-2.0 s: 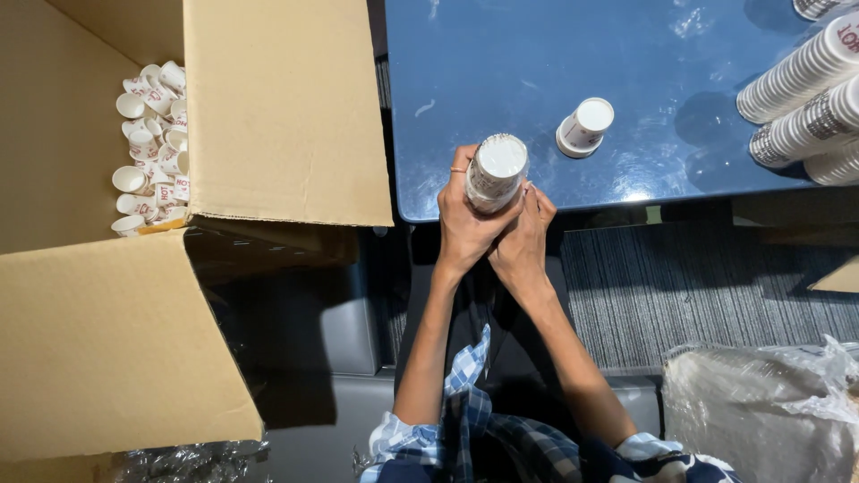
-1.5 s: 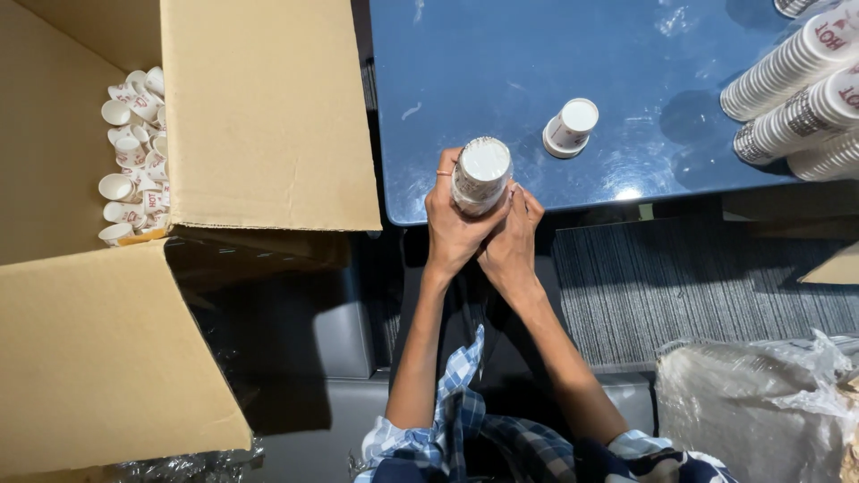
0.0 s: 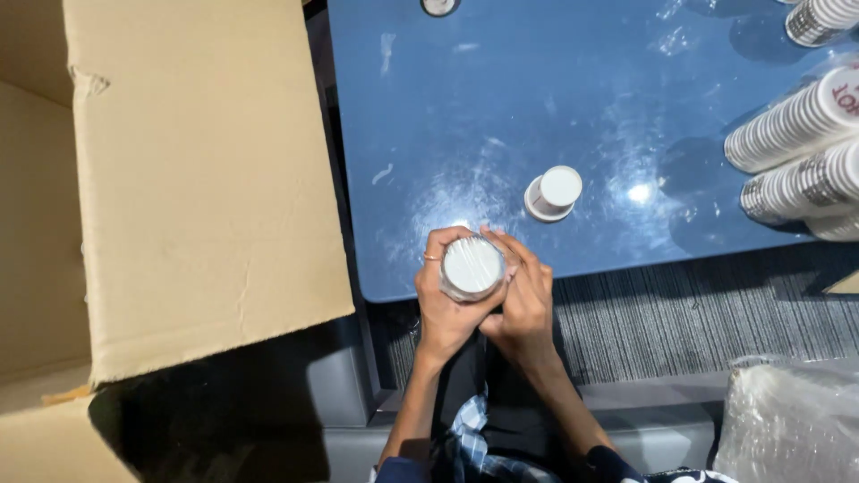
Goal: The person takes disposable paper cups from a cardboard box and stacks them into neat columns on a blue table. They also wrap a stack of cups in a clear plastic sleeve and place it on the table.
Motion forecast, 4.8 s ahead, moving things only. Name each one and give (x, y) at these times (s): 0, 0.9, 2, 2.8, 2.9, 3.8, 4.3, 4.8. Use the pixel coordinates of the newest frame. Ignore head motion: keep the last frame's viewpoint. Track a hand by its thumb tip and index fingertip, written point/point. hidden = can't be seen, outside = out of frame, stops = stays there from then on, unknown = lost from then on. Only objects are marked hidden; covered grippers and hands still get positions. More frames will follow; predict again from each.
tall paper cup stack in clear plastic sleeve: (472, 268) (584, 264) (672, 245) (692, 293) (676, 308) (675, 351) (680, 239) (668, 227)
left hand: (513, 278)/(473, 239) (575, 315)/(543, 253) (628, 324)/(665, 295) (680, 424)/(679, 367) (680, 419)/(668, 345) (662, 360)/(669, 319) (651, 304)/(693, 275) (661, 314)/(682, 267)
right hand: (474, 290)/(486, 249) (560, 313)/(587, 280) (665, 311)/(710, 283) (693, 345)/(729, 346) (692, 371)/(718, 353) (672, 404)/(699, 338) (674, 319)/(698, 301) (669, 299)/(692, 289)

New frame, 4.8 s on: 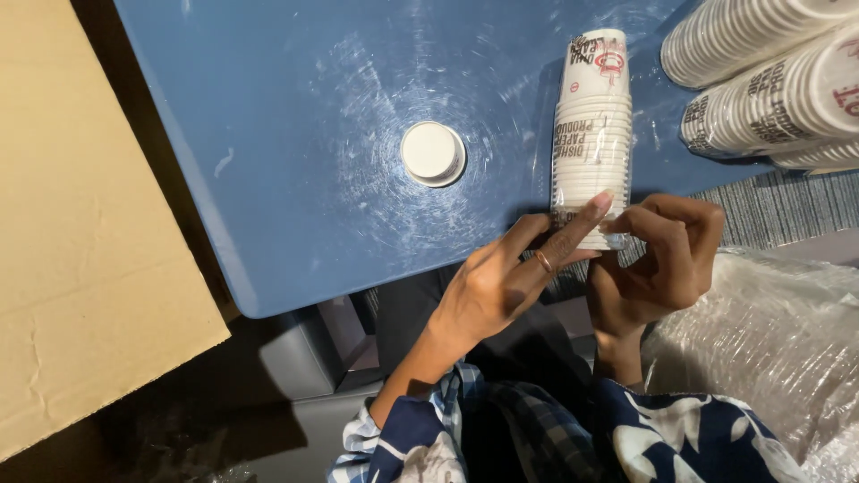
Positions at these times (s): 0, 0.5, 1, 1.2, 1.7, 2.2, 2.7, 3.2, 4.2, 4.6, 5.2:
tall paper cup stack in clear plastic sleeve: (592, 140) (583, 132) (565, 128) (570, 131) (574, 131) (582, 136) (574, 178) (584, 204) (565, 190) (576, 180) (575, 204)
left hand: (583, 258)/(598, 206) (549, 229)/(572, 201) (547, 243)/(565, 187) (546, 254)/(570, 195) (546, 247)/(573, 203) (551, 238)/(580, 217) (540, 263)/(578, 267) (551, 279)/(572, 281) (533, 257)/(531, 235) (548, 277)/(540, 243) (529, 263)/(522, 231)
right hand: (599, 232)/(624, 218) (568, 231)/(605, 214) (572, 211)/(597, 210) (576, 211)/(604, 209) (578, 197)/(612, 211) (586, 211)/(616, 220) (610, 313)/(608, 255) (590, 309)/(565, 220) (563, 259)/(593, 230) (577, 232)/(606, 243) (533, 309)/(591, 304)

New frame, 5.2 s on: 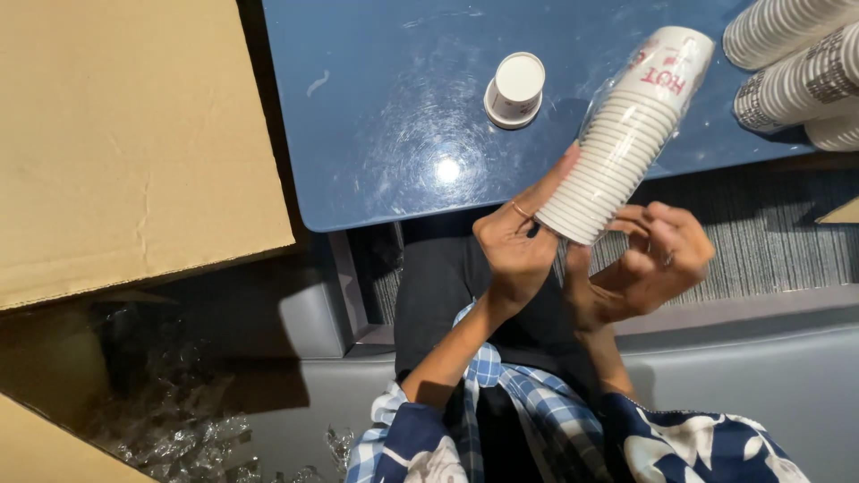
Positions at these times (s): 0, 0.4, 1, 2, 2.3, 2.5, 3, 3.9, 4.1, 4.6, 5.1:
tall paper cup stack in clear plastic sleeve: (625, 136) (615, 158) (610, 150) (609, 141) (609, 141) (607, 138) (607, 143) stops
left hand: (572, 202)/(574, 160) (589, 233)/(584, 170) (560, 217)/(593, 177) (580, 203)/(586, 169) (584, 208)/(588, 179) (581, 204)/(590, 170) (581, 206)/(591, 179) (588, 207)/(590, 183) (586, 208)/(590, 184) (575, 205)/(587, 164) (586, 209)/(589, 175)
right hand: (575, 234)/(632, 226) (588, 232)/(635, 218) (592, 224)/(612, 206) (577, 219)/(608, 205) (569, 218)/(612, 205) (563, 223)/(609, 205) (563, 222)/(610, 207) (585, 217)/(609, 211) (587, 217)/(609, 212) (590, 210)/(612, 209) (571, 217)/(610, 210)

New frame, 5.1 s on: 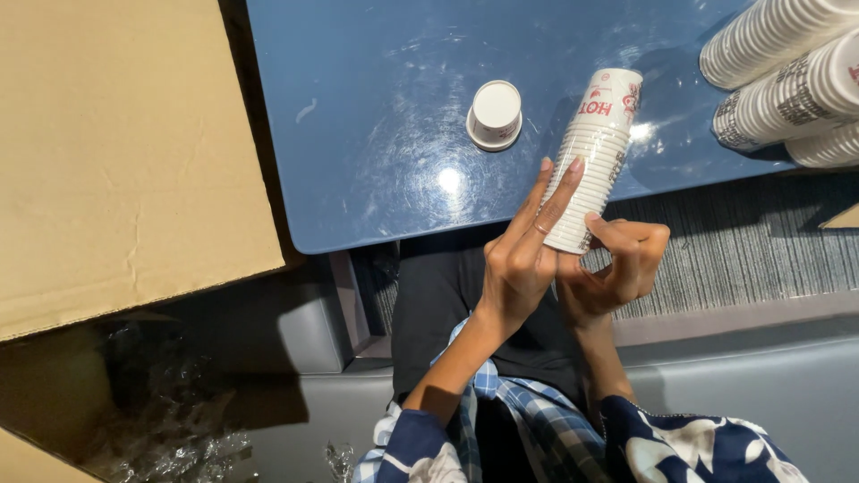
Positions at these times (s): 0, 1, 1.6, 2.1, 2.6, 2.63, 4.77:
right hand: (558, 229)/(595, 221) (551, 235)/(593, 223) (559, 230)/(592, 225) (562, 228)/(593, 226) (556, 245)/(597, 224) (558, 244)/(597, 222) (428, 297)/(425, 306)

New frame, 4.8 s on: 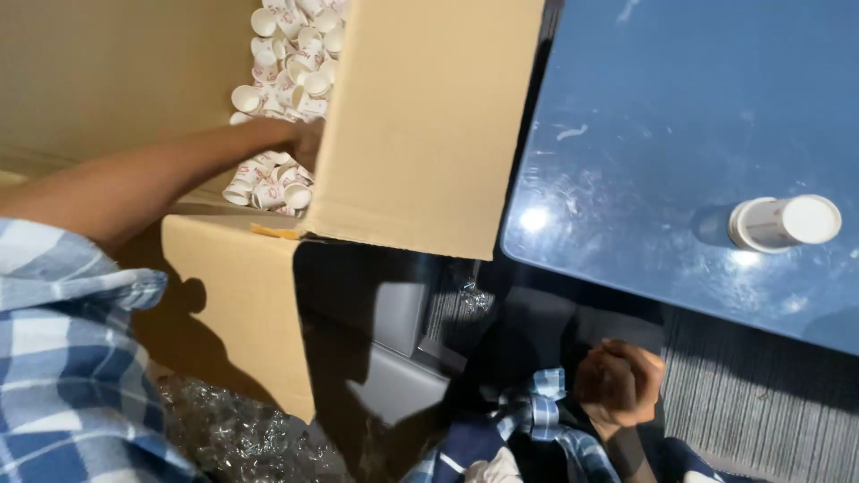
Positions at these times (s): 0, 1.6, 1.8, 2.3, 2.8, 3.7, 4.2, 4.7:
short stack of white paper cups: hidden hidden hidden hidden hidden hidden (752, 404) outside
white paper cup with red print: hidden hidden hidden hidden hidden hidden (694, 384) (796, 361)
right hand: (607, 347)/(607, 355) (539, 312)/(540, 296) (541, 312)/(541, 297) (541, 319)/(539, 300) (565, 340)/(560, 314) (638, 384)/(700, 307) (668, 263)/(751, 197) (717, 247)/(811, 238)

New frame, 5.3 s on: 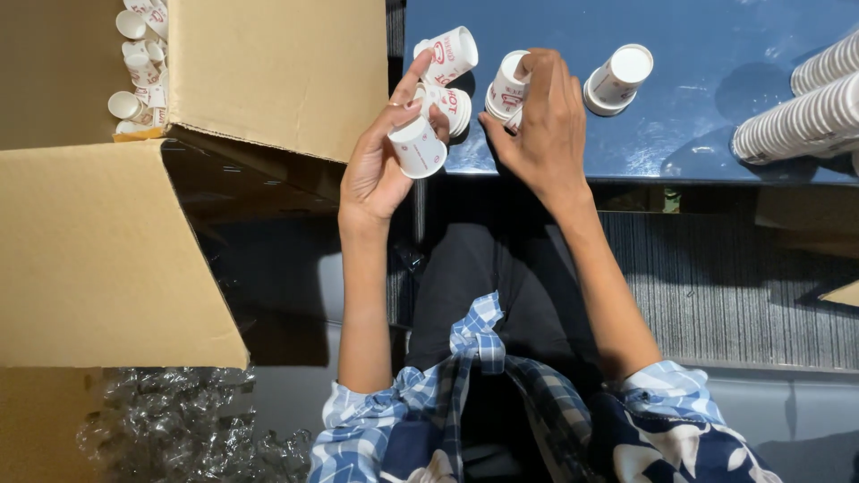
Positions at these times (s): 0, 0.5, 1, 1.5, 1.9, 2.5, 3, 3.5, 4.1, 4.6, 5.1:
short stack of white paper cups: (617, 79) (617, 79) (617, 79) (617, 79) (614, 79) (524, 52) stops
short stack of white paper cups: (509, 86) (488, 83) stops
white paper cup with red print: (517, 121) (528, 134) (552, 103) (490, 78) (486, 67) stops
white paper cups with red coffee logo: (447, 55) (444, 57) (440, 58) (434, 71) (445, 85) (468, 113) (537, 117) (518, 126) (506, 111) stops
nested paper cups with red HOT print: (446, 107) (444, 110) (442, 109) (437, 124) (447, 140) (461, 166) (467, 159) (461, 129) stops
white paper cup with red print: (417, 146) (418, 150) (418, 157) (416, 179) (423, 200) (430, 223) (437, 218) (462, 181) (437, 183) (472, 217) (625, 115)
left hand: (417, 111)/(427, 53) (413, 116)/(422, 54) (413, 125)/(419, 67) (411, 150)/(412, 83) (415, 176)/(424, 99) (425, 201)/(443, 129) (431, 193)/(442, 136) (486, 162)/(481, 96) (451, 156)/(425, 98) (472, 194)/(460, 155) (464, 182)/(451, 164)
right hand: (482, 115)/(524, 64) (494, 142)/(535, 51) (554, 126)/(585, 97) (489, 107)/(514, 47) (588, 101)/(636, 62) (533, 117)/(562, 73) (515, 141)/(550, 100) (507, 158)/(550, 102) (514, 166)/(535, 120) (481, 242)/(503, 194) (610, 129)/(657, 100)

